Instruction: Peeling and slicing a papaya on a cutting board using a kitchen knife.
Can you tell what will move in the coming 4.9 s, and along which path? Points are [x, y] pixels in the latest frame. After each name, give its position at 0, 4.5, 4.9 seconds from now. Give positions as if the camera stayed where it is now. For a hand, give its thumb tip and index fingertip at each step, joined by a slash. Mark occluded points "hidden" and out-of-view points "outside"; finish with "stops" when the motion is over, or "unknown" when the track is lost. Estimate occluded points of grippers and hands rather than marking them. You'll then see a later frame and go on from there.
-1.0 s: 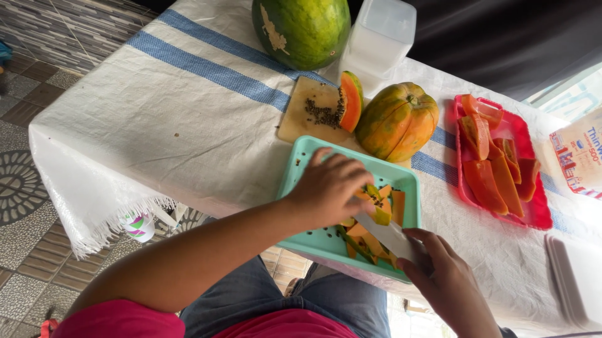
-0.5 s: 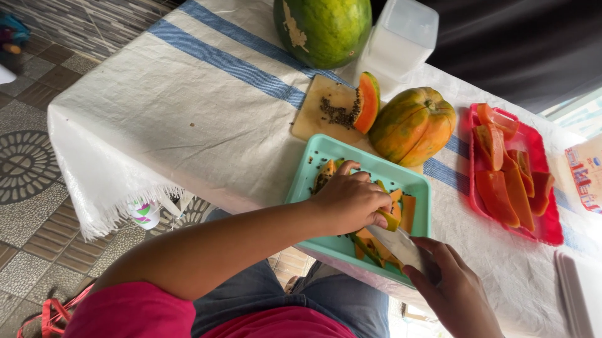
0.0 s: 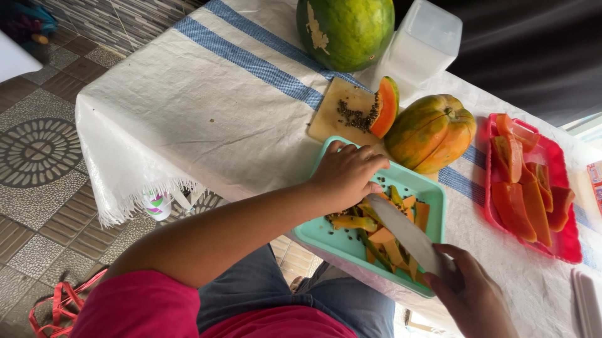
large kitchen knife with black handle: [421, 248] hidden [568, 215]
left hand: [379, 189]/[384, 169] [379, 189]/[383, 187] [408, 106]/[417, 90]
right hand: [428, 279]/[438, 252] [525, 204]/[540, 188] [525, 210]/[538, 202]

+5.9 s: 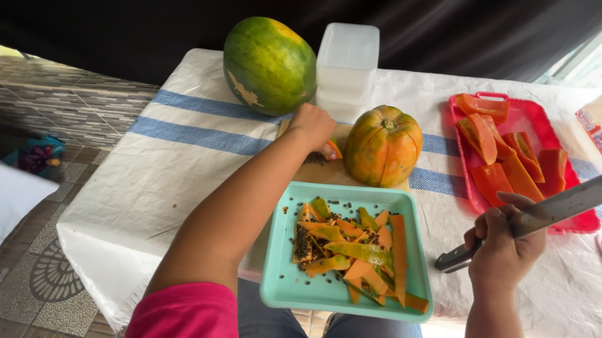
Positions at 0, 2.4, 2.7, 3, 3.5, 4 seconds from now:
large kitchen knife with black handle: [538, 216] hidden hidden [397, 264] [353, 278] [354, 272]
papaya wedge: [331, 149] [317, 155] [329, 193] [318, 211] [309, 205] [312, 206]
left hand: [335, 159]/[316, 140] [310, 132]/[328, 116] [313, 158]/[338, 166] [298, 172]/[329, 178] [288, 173]/[311, 163] [292, 174]/[316, 165]

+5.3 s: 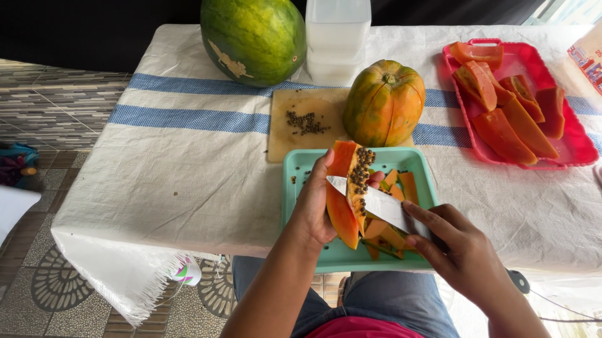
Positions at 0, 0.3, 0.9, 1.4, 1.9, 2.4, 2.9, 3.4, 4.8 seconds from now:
large kitchen knife with black handle: [393, 212] [394, 212] [401, 198] [403, 193] [415, 187] [410, 201] [446, 187] [390, 206] [405, 199]
papaya wedge: [345, 194] [346, 195] [347, 196] [349, 200] [355, 207] [349, 193] [337, 194] [333, 195] [319, 188]
left hand: [333, 149]/[365, 159] [332, 150]/[365, 157] [333, 153]/[359, 159] [338, 155]/[354, 164] [345, 159]/[364, 168] [321, 152]/[345, 138] [313, 159]/[342, 149] [302, 161]/[335, 154] [275, 176]/[296, 156]
right hand: [412, 243]/[407, 204] [416, 242]/[409, 203] [418, 230]/[416, 194] [420, 226]/[418, 191] [428, 217]/[427, 185] [427, 226]/[417, 191] [462, 226]/[467, 189] [403, 242]/[406, 209] [415, 240]/[421, 204]

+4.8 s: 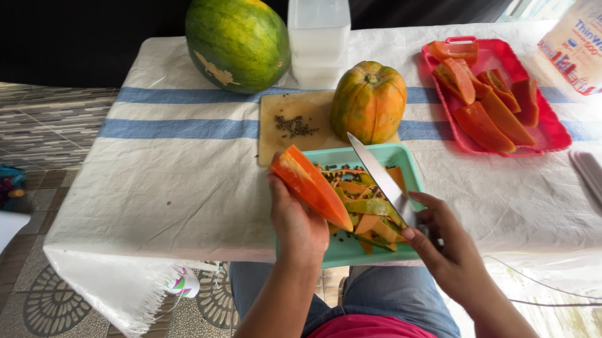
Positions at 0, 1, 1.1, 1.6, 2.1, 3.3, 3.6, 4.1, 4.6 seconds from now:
large kitchen knife with black handle: [393, 193] [400, 199] [400, 198] [385, 199] [341, 222] [331, 248] [326, 243] [329, 226] [336, 202]
papaya wedge: [310, 188] [323, 186] [324, 187] [318, 192] [343, 185] [343, 206] [342, 206] [340, 206] [347, 224]
left hand: [266, 179]/[286, 158] [270, 179]/[277, 167] [270, 180]/[276, 165] [270, 184]/[276, 173] [322, 172]/[351, 182] [323, 162]/[328, 173] [326, 161]/[328, 171] [331, 165]/[329, 169] [338, 166]/[338, 171]
right hand: [405, 233]/[409, 198] [416, 217]/[387, 239] [416, 217]/[388, 240] [398, 220]/[381, 215] [381, 253]/[369, 196] [363, 275]/[358, 229] [360, 272]/[352, 221] [362, 257]/[352, 206] [369, 231]/[357, 193]

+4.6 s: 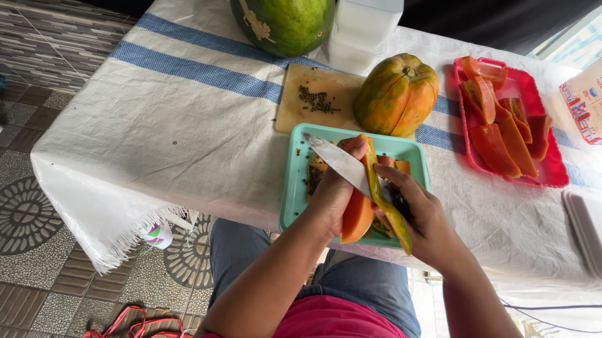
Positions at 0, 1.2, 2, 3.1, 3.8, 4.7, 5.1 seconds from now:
large kitchen knife with black handle: [356, 175] [400, 123] [328, 224] [333, 196] [347, 171] [357, 153] [356, 151]
papaya wedge: [359, 199] [348, 185] [330, 169] [345, 181] [350, 190] [350, 194] [349, 196]
left hand: [367, 141]/[363, 146] [347, 137]/[356, 142] [316, 128]/[355, 140] [331, 140]/[335, 148] [346, 139]/[364, 144] [359, 139]/[375, 146] [361, 139]/[373, 153]
right hand: [381, 209]/[379, 171] [411, 161]/[406, 133] [347, 246]/[347, 193] [366, 231]/[372, 183] [380, 208]/[380, 166] [382, 185]/[381, 148] [381, 182]/[381, 150]

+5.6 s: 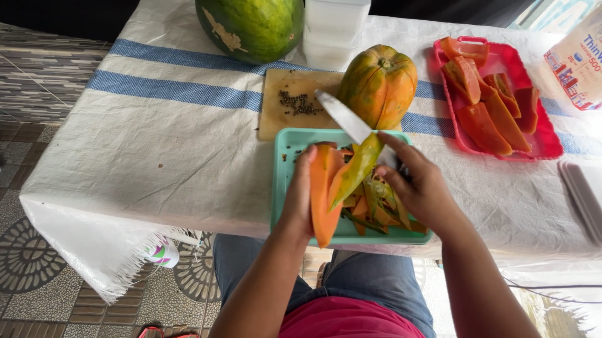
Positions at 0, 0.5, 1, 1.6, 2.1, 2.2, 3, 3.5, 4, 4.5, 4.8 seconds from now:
large kitchen knife with black handle: [362, 133] [398, 135] [334, 201] [335, 183] [342, 163] [342, 162] [362, 152] [376, 156] [492, 170] [545, 191] [564, 197]
papaya wedge: [325, 192] [303, 187] [328, 192] [337, 202] [342, 209] [341, 210] [307, 199] [310, 202] [329, 207] [468, 130] [545, 123]
left hand: [319, 143]/[341, 149] [279, 142]/[300, 140] [302, 151]/[327, 152] [316, 152]/[344, 157] [328, 155]/[351, 152] [329, 155]/[351, 150] [283, 146]/[319, 147] [289, 148]/[323, 151] [325, 147]/[354, 157] [506, 74]/[504, 101] [597, 89]/[559, 86]
right hand: [377, 173]/[379, 137] [405, 166]/[393, 157] [360, 227]/[350, 200] [363, 211]/[358, 187] [363, 195]/[356, 157] [363, 193]/[354, 156] [381, 187]/[374, 158] [389, 189]/[389, 157] [504, 177]/[471, 156] [557, 204]/[534, 173] [572, 215]/[550, 182]

